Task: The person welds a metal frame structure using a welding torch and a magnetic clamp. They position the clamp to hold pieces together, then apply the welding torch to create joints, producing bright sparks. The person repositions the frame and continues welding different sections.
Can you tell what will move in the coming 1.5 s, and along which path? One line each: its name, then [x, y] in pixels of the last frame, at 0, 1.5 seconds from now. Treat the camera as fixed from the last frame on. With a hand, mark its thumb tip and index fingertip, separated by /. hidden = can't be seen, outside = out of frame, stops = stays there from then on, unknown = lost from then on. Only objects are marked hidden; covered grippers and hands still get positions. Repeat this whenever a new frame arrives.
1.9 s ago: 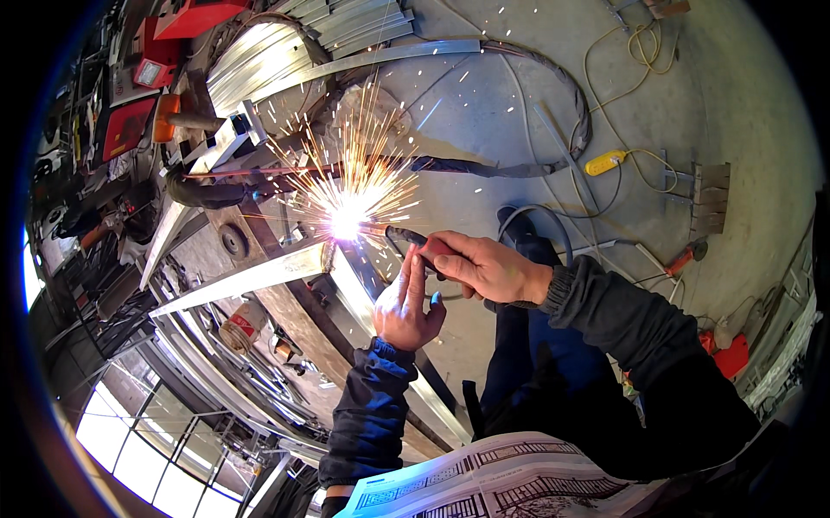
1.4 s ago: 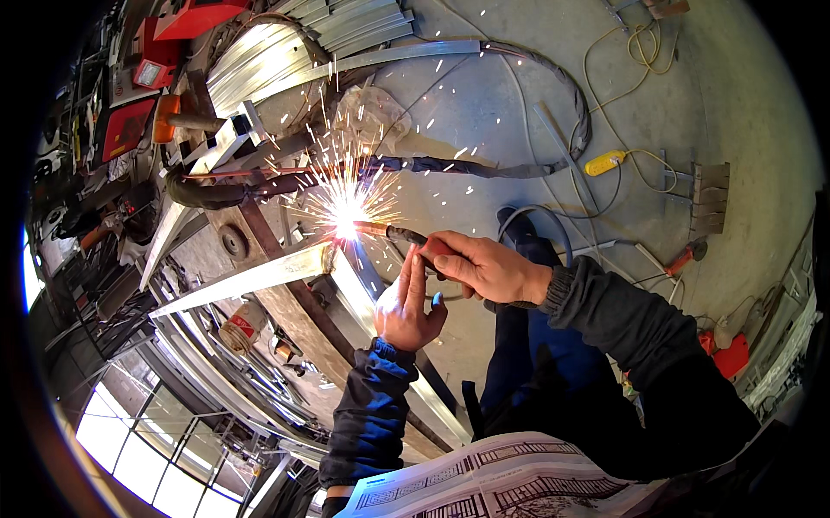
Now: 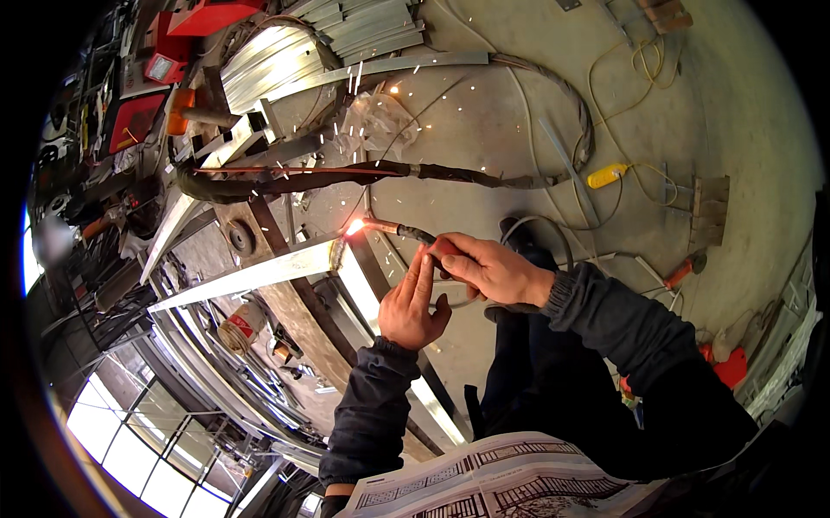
red-handled welding torch: [441, 247] [448, 388]
left hand: [436, 299]/[425, 251] [485, 465]/[481, 461]
right hand: [444, 258]/[432, 252] [436, 397]/[437, 378]

